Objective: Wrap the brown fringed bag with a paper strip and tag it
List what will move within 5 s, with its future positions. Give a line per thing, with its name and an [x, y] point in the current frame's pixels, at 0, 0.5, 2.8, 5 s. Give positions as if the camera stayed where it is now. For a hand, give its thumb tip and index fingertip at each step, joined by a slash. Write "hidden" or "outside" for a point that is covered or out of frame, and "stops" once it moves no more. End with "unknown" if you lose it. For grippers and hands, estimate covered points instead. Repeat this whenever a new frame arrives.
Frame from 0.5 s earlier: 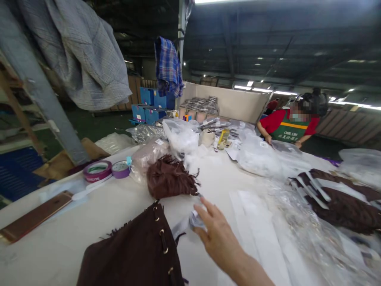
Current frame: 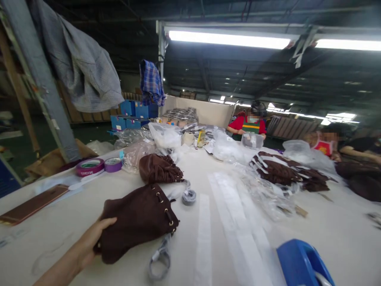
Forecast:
brown fringed drawstring bag: [138, 221] [140, 272] outside outside
left hand: [120, 215]/[121, 214] outside/[93, 281] outside/[122, 280] unknown

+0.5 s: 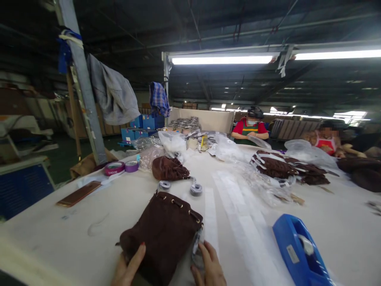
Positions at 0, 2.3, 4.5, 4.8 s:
brown fringed drawstring bag: [162, 234] [168, 238] [166, 235] [171, 242]
left hand: [139, 244]/[129, 239] [155, 245]/[151, 238] unknown
right hand: [199, 267]/[197, 242] [181, 245]/[182, 227] [190, 248]/[197, 242] [195, 247]/[204, 248]

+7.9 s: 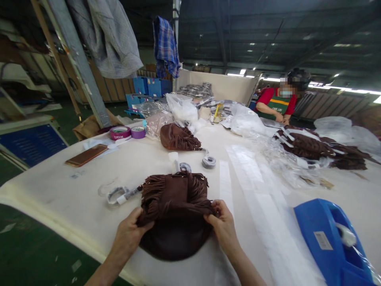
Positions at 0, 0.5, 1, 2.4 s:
left hand: [153, 225]/[147, 224] [143, 230]/[145, 234] [139, 231]/[143, 227] [130, 207]/[128, 213]
right hand: [206, 218]/[209, 214] [211, 228]/[209, 225] [213, 227]/[211, 225] [207, 225]/[205, 228]

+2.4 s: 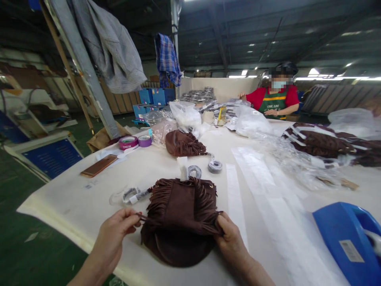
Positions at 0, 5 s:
brown fringed drawstring bag: [180, 220] [175, 191]
right hand: [216, 231]/[215, 234] [185, 188]/[191, 191]

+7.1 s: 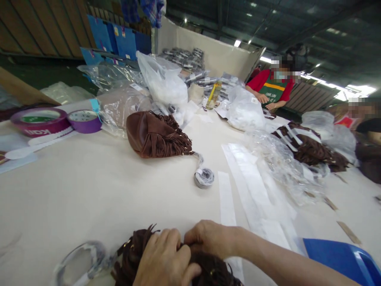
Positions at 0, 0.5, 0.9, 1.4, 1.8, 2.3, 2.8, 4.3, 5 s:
brown fringed drawstring bag: [176, 264] outside outside outside [236, 285] [233, 285] outside stops
left hand: [189, 261]/[185, 259] [186, 245]/[182, 246] [186, 244]/[178, 251] [188, 240]/[179, 249] [234, 223]/[221, 222] [230, 221]/[221, 220] outside/[236, 258] [287, 248]/[273, 234] outside
right hand: [188, 256]/[188, 262] [209, 247]/[206, 261] [222, 274]/[221, 273] [226, 284]/[224, 277] [260, 243]/[256, 236] [237, 282]/[239, 247] [242, 275]/[239, 244] outside/[243, 270] outside/[238, 262]

